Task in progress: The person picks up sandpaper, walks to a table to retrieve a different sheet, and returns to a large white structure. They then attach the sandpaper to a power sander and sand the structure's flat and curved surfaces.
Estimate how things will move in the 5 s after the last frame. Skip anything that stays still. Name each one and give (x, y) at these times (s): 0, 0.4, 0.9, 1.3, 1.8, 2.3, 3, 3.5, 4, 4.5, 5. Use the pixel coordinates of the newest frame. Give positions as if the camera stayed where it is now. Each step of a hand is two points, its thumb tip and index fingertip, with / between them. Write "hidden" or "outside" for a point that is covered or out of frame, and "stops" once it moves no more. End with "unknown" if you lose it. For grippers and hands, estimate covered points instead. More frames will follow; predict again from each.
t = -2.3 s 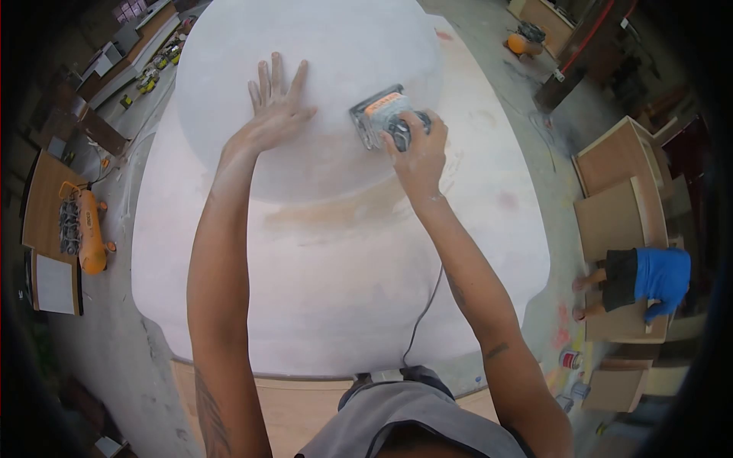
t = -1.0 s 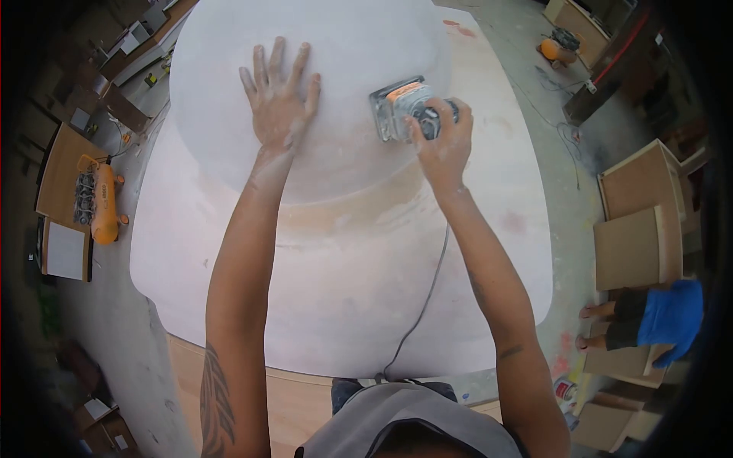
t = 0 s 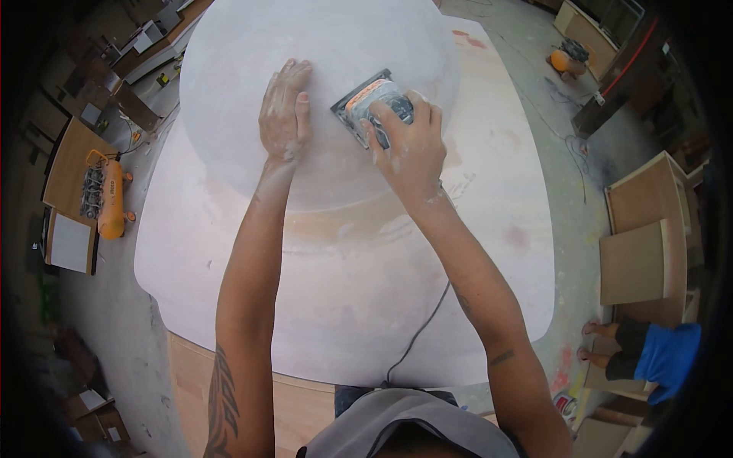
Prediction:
gray and orange power sander: (373, 110) (400, 98) (367, 129) (363, 137) (361, 134) (402, 114) (402, 99) (418, 94) (382, 122) (388, 107) (420, 102)
left hand: (302, 88)/(310, 65) (297, 91)/(305, 70) (288, 97)/(297, 69) (289, 100)/(300, 72) (289, 106)/(301, 76) (311, 103)/(320, 86) (327, 102)/(329, 86) (325, 97)/(331, 78) (313, 95)/(320, 74) (317, 95)/(322, 70) (331, 98)/(338, 81)
right hand: (372, 123)/(375, 105) (408, 92)/(422, 79) (369, 150)/(366, 140) (364, 165)/(356, 158) (364, 156)/(357, 143) (410, 121)/(419, 108) (414, 95)/(424, 85) (430, 89)/(439, 80) (388, 140)/(386, 132) (398, 114)/(400, 103) (434, 102)/(441, 94)

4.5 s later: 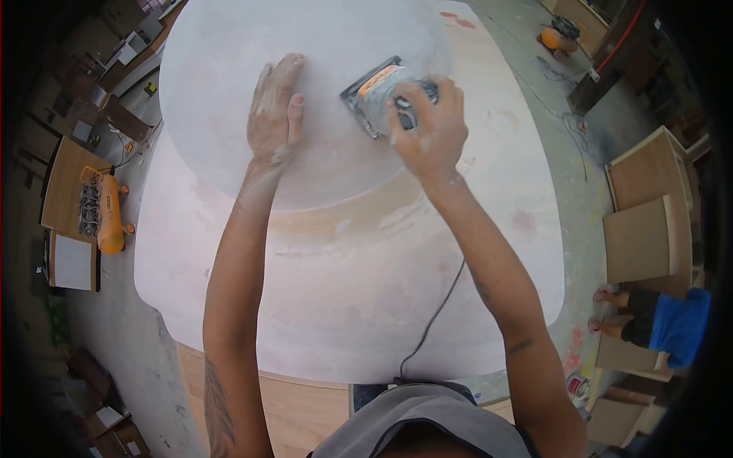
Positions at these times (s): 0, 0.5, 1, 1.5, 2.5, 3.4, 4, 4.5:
gray and orange power sander: (383, 97) (417, 89) (429, 78) (416, 75) (428, 43) (423, 41) (419, 57) (424, 43)
left hand: (302, 90)/(306, 62) (318, 91)/(325, 73) (320, 94)/(332, 72) (304, 92)/(318, 72) (300, 97)/(315, 78) (303, 94)/(318, 77) stops
right hand: (394, 104)/(396, 92) (432, 88)/(439, 79) (449, 67)/(457, 60) (437, 63)/(442, 56) (456, 22)/(462, 16) (449, 19)/(454, 13) (443, 38)/(448, 32) (455, 22)/(460, 20)

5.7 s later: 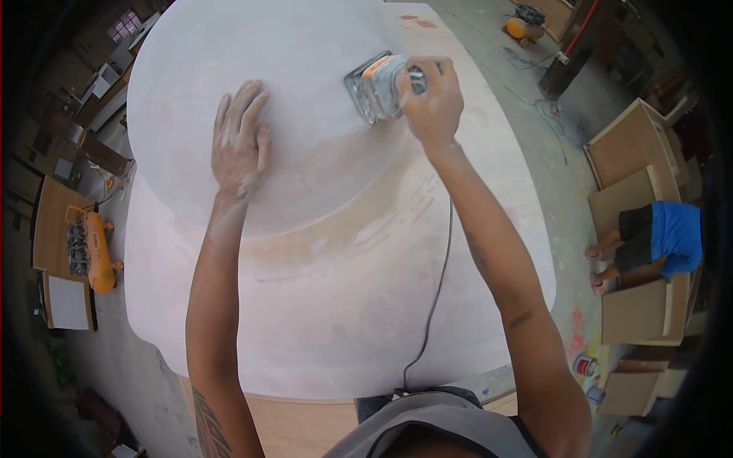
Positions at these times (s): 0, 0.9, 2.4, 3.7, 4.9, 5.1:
gray and orange power sander: (381, 87) (366, 106) (360, 108) (333, 137) (261, 131) (261, 119)
left hand: (261, 118)/(265, 91) (263, 121)/(268, 89) (248, 116)/(251, 91) (210, 162)/(175, 135) (189, 166)/(137, 122) (196, 164)/(139, 120)
right hand: (404, 74)/(408, 66) (383, 105)/(388, 91) (373, 125)/(371, 115) (341, 133)/(350, 112) (264, 113)/(274, 101) (274, 90)/(287, 80)

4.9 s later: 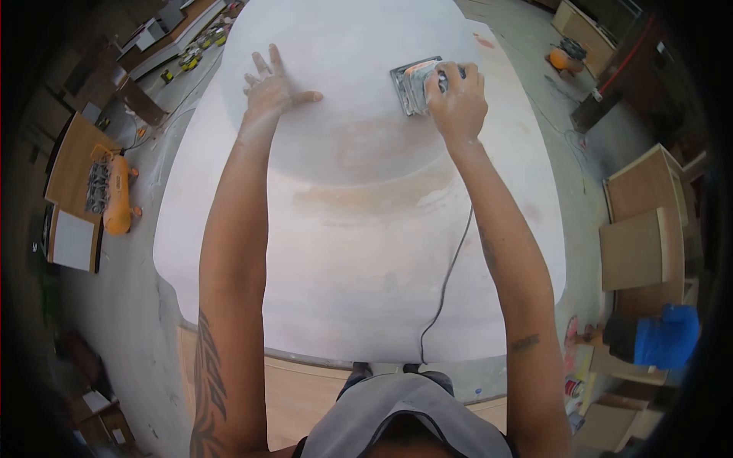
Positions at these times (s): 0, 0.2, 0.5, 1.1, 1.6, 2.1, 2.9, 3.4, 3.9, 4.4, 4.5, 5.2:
gray and orange power sander: (421, 86) (420, 79) (398, 93) (395, 105) (389, 117) (395, 121) (382, 102) (404, 99) (396, 127) (400, 88) (393, 98) (411, 89)
left hand: (319, 98)/(273, 47) (324, 98)/(276, 46) (332, 89)/(281, 39) unknown
right hand: (429, 76)/(436, 71) (438, 64)/(446, 62) (405, 91)/(410, 85) (409, 102)/(410, 92) (397, 125)/(399, 115) (405, 130)/(408, 121) (395, 95)/(401, 89) (421, 87)/(426, 83) (405, 138)/(407, 130) (414, 74)/(419, 69) (403, 94)/(409, 86) (427, 75)/(433, 69)

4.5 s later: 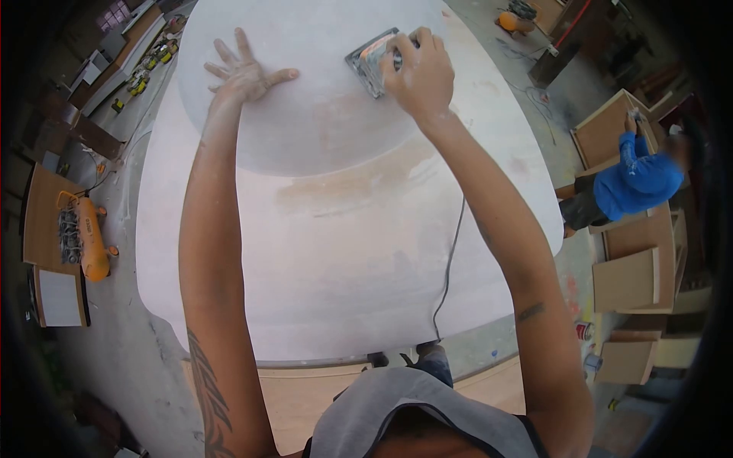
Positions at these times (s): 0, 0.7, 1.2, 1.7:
gray and orange power sander: (378, 62) (394, 52) (367, 36) (379, 74)
right hand: (389, 56)/(394, 47) (409, 36)/(414, 29) (382, 11)/(391, 0) (388, 78)/(392, 70)

